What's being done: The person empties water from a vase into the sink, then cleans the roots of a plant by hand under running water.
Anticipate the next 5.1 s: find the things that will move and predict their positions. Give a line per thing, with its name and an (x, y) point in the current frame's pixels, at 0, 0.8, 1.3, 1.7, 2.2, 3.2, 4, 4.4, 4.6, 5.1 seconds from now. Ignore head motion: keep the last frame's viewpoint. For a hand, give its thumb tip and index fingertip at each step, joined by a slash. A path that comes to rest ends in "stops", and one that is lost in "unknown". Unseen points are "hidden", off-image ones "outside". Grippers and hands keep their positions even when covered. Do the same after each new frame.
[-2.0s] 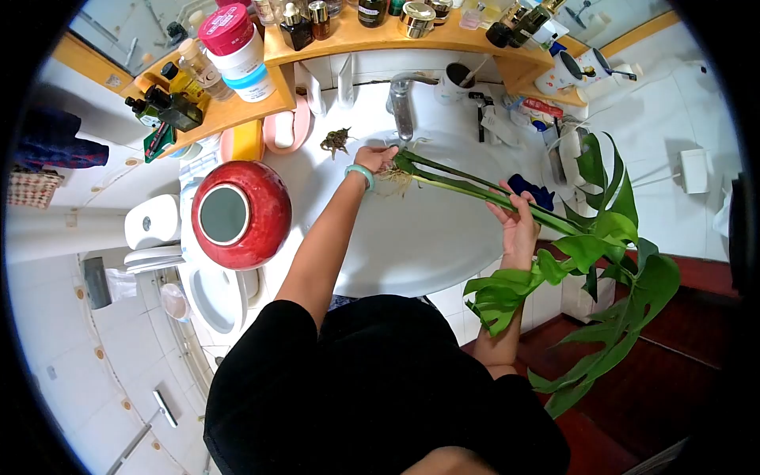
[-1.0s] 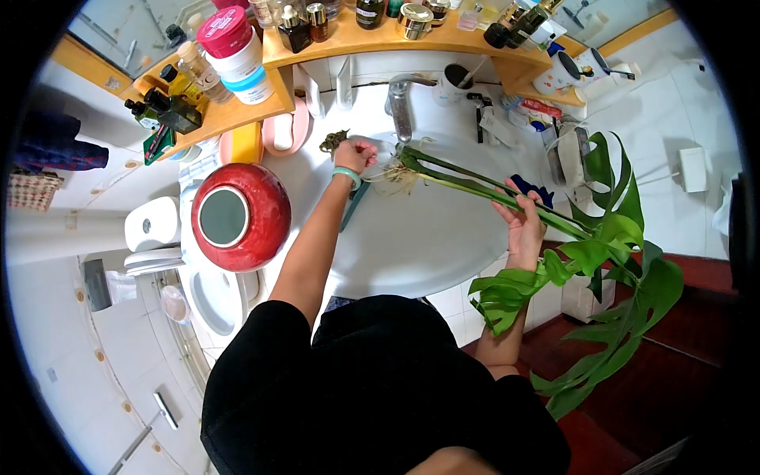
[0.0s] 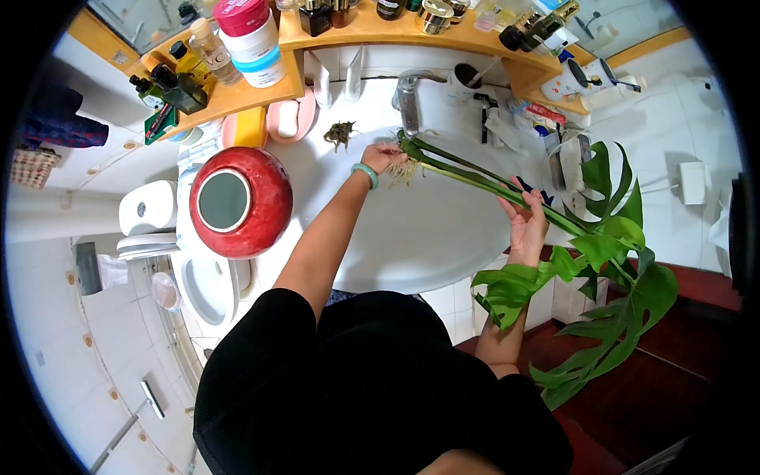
left hand: (404, 159)/(401, 155) (393, 151)/(396, 151) (389, 157)/(391, 153) (388, 149)/(390, 148) (362, 135)/(364, 131) (404, 155)/(392, 144) (394, 154)/(394, 148) (393, 157)/(391, 148) (399, 158)/(394, 151) (398, 157)/(394, 154)

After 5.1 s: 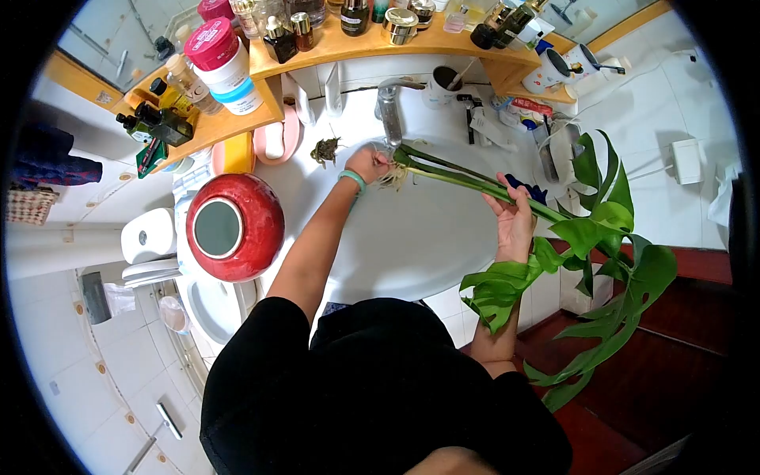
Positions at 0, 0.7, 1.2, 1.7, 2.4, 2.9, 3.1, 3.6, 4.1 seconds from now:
monstera plant with bare roots: (549, 214) (550, 217) (553, 221) (553, 220) (558, 230) (560, 237) (562, 238) stops
left hand: (386, 167)/(382, 164) (386, 170)/(386, 166) (380, 160)/(379, 151) (378, 155)/(387, 151) (377, 154)/(382, 152) (381, 159)/(384, 158) (381, 159)/(383, 159) (364, 163)/(369, 155) (383, 168)/(388, 164)
right hand: (513, 190)/(515, 191) (511, 193)/(518, 193) (512, 196)/(520, 192) (508, 200)/(517, 190) (520, 214)/(528, 203) (517, 222)/(527, 209) (521, 226)/(530, 213) (524, 226)/(533, 214) (534, 229)/(541, 218)

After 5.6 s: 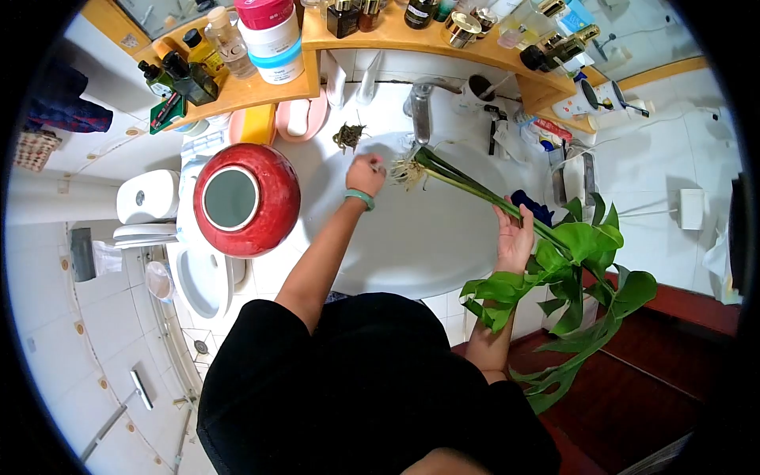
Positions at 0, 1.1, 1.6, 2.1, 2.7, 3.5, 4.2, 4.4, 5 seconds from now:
monstera plant with bare roots: (544, 232) (547, 207) (558, 194) (559, 196) (559, 202) (555, 201) stops
left hand: (379, 167)/(375, 160) (392, 161)/(391, 161) (393, 152)/(394, 151) (393, 156)/(390, 148) (407, 178)/(401, 175) (403, 172)/(401, 171) (405, 179)/(401, 176) (402, 175)/(400, 176) (408, 182)/(399, 175)
right hand: (524, 207)/(517, 206) (522, 193)/(524, 188) (529, 185)/(531, 166) (537, 193)/(531, 176) unknown

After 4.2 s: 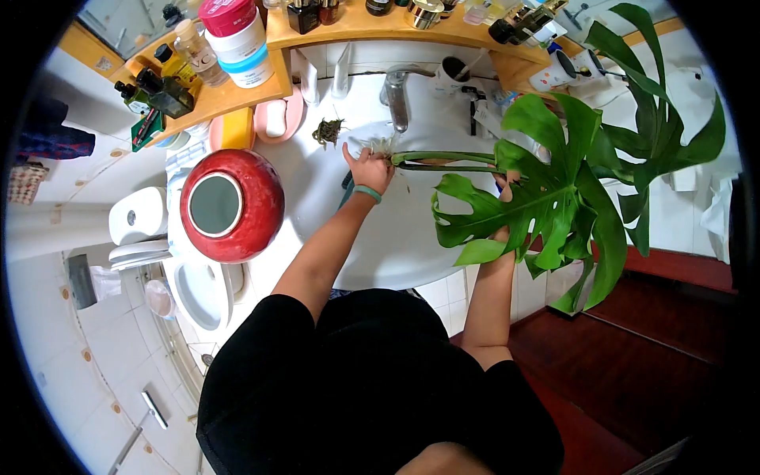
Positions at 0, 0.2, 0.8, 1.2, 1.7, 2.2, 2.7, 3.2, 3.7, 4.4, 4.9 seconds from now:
monstera plant with bare roots: (540, 176) (540, 175) (537, 177) (533, 179) (536, 183) (536, 182) (535, 181) (560, 197) (572, 208) (561, 204) (558, 201)
left hand: (389, 168)/(384, 166) (385, 165)/(383, 166) (392, 170)/(382, 165) (383, 164)/(379, 163) (383, 163)/(379, 160) (382, 157)/(382, 155) (389, 169)/(384, 166) (370, 145)/(369, 145) (390, 152)/(404, 153) (387, 154)/(388, 151) (385, 152)/(382, 151)
right hand: (521, 179)/(514, 163) (520, 178)/(513, 163) (518, 180)/(512, 166) (510, 186)/(505, 171) (509, 189)/(504, 174) (509, 186)/(504, 171) (512, 185)/(506, 171) (550, 186)/(545, 173) (560, 197)/(562, 193) (542, 191)/(545, 185) (540, 183)/(541, 178)

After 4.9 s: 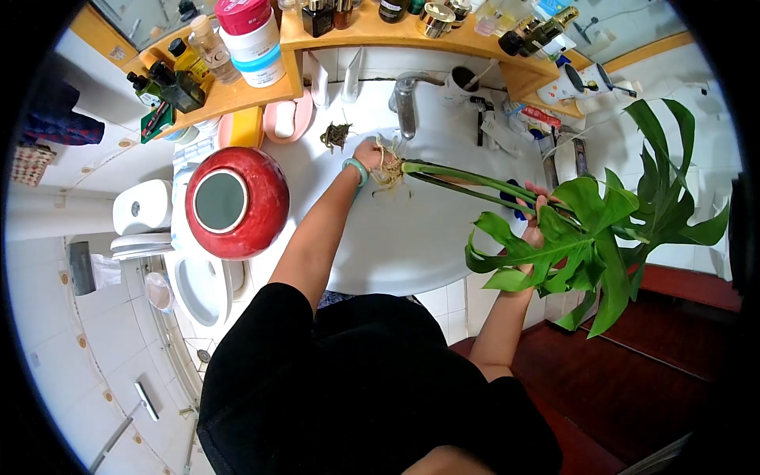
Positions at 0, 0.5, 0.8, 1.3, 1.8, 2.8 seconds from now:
monstera plant with bare roots: (560, 214) (562, 211) (555, 211) (564, 217) (581, 241) (585, 237)
left hand: (392, 158)/(388, 157) (370, 143)/(375, 143) (373, 159)/(375, 160) (389, 149)/(386, 149) (377, 145)/(380, 143) (423, 113)/(450, 89)
right hand: (543, 195)/(545, 190) (550, 196)/(555, 193) (540, 193)/(541, 188) (547, 201)/(545, 195) (567, 218)/(567, 211) (575, 218)/(571, 210)

